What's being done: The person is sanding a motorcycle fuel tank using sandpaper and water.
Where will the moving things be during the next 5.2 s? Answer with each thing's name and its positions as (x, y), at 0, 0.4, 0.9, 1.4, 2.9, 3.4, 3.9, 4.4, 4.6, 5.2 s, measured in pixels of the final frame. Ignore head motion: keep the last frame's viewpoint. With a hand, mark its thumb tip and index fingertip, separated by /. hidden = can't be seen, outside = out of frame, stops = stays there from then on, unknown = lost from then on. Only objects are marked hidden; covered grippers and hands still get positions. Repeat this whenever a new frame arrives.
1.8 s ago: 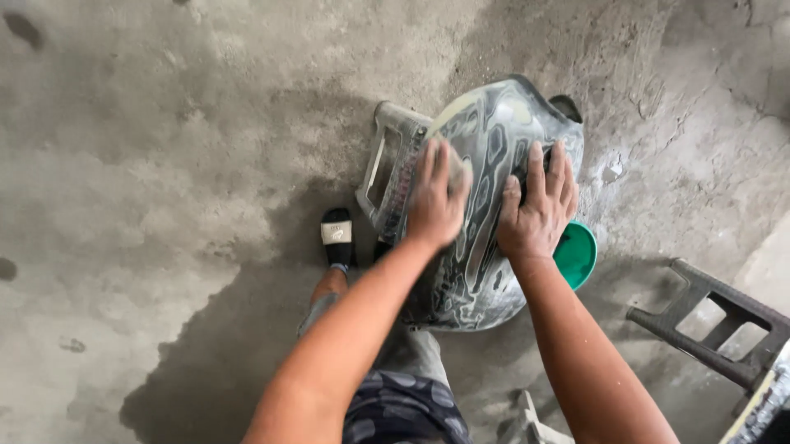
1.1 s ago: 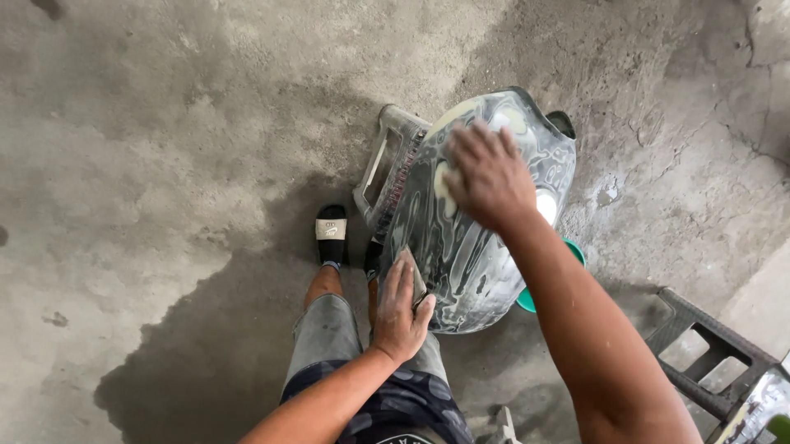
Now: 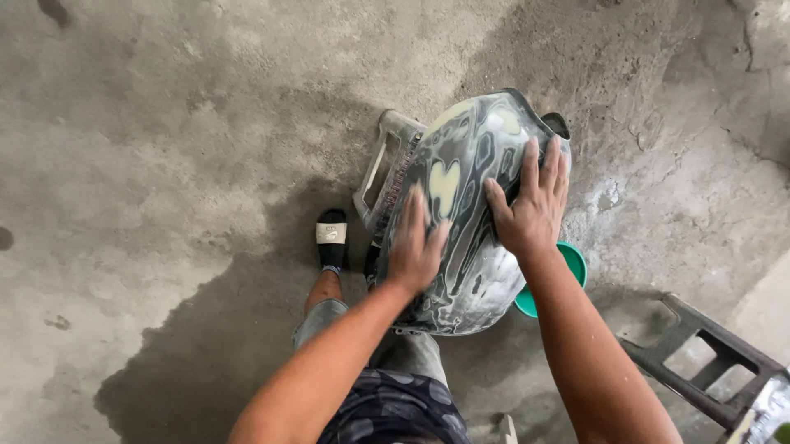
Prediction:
folded piece of sandpaper: (418, 210) (439, 233) (457, 146) (458, 134) (446, 112) (445, 120) (441, 123) (448, 101) (444, 130) (447, 101)
sanded gray motorcycle fuel tank: (475, 213) (484, 210) (484, 179) (486, 171) (479, 170) (483, 168) (486, 170) stops
left hand: (443, 220)/(416, 185) (462, 267)/(441, 221) (475, 184)/(461, 131) (475, 169)/(467, 123) (470, 126)/(450, 104) (464, 148)/(446, 109) (466, 143)/(445, 113) (468, 116)/(444, 100) (466, 160)/(444, 119) (469, 127)/(444, 99)
right hand: (486, 184)/(530, 141) (474, 162)/(527, 118) (474, 148)/(525, 114) (489, 141)/(519, 118) (486, 138)/(515, 114) (486, 141)/(514, 117) (484, 139)/(515, 115) (469, 142)/(496, 114) (471, 145)/(493, 113) (472, 144)/(490, 111)

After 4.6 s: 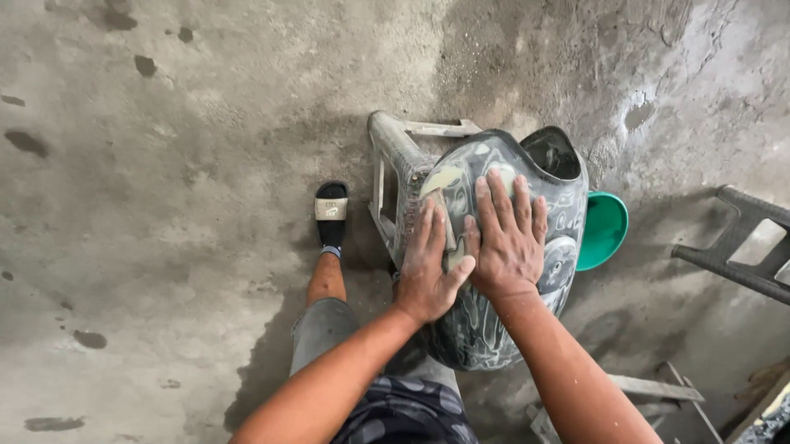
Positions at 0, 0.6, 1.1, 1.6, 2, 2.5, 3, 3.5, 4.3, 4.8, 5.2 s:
folded piece of sandpaper: (438, 217) (432, 176) (431, 195) (428, 189) (430, 178) (430, 190) (433, 201) (439, 167) (438, 172) (429, 201) (432, 199)
left hand: (470, 250)/(435, 199) (463, 206)/(428, 165) (463, 233)/(429, 185) (459, 209)/(425, 169) (461, 200)/(429, 159) (459, 223)/(427, 182) (469, 239)/(432, 187) (470, 203)/(442, 148) (463, 201)/(432, 156) (460, 244)/(427, 189) (463, 244)/(428, 192)

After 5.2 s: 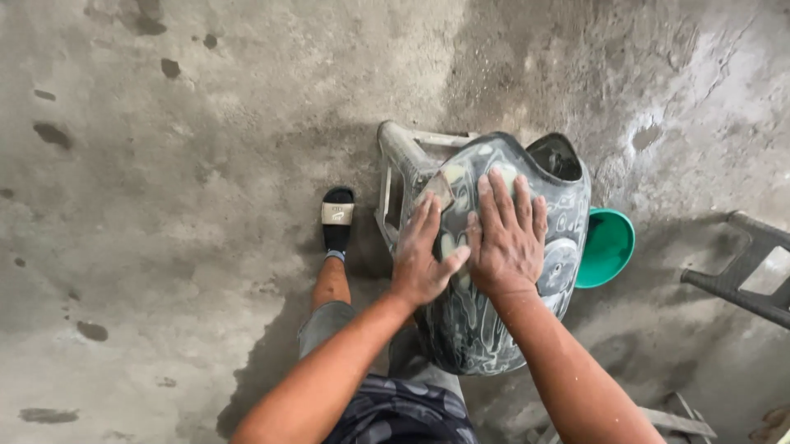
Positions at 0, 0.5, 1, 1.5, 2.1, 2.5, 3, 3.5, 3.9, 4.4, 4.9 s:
folded piece of sandpaper: (436, 196) (444, 169) (450, 169) (443, 198) (447, 160) (449, 166) (427, 209) (440, 183) (459, 166) (446, 174) (420, 210)
left hand: (464, 241)/(432, 191) (472, 206)/(438, 159) (478, 221)/(442, 172) (470, 245)/(437, 192) (467, 201)/(442, 155) (470, 211)/(444, 164) (448, 249)/(427, 200) (474, 216)/(446, 167) (488, 207)/(457, 157) (473, 220)/(449, 173) (448, 232)/(419, 197)

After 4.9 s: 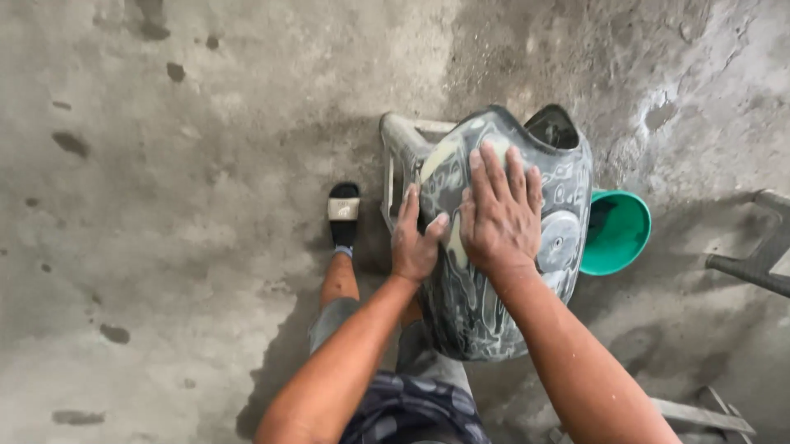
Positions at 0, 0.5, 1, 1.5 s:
folded piece of sandpaper: (415, 197) (469, 137) (415, 199) (432, 167)
left hand: (443, 217)/(414, 184) (485, 183)/(459, 131) (445, 222)/(419, 179) (467, 194)/(438, 151)

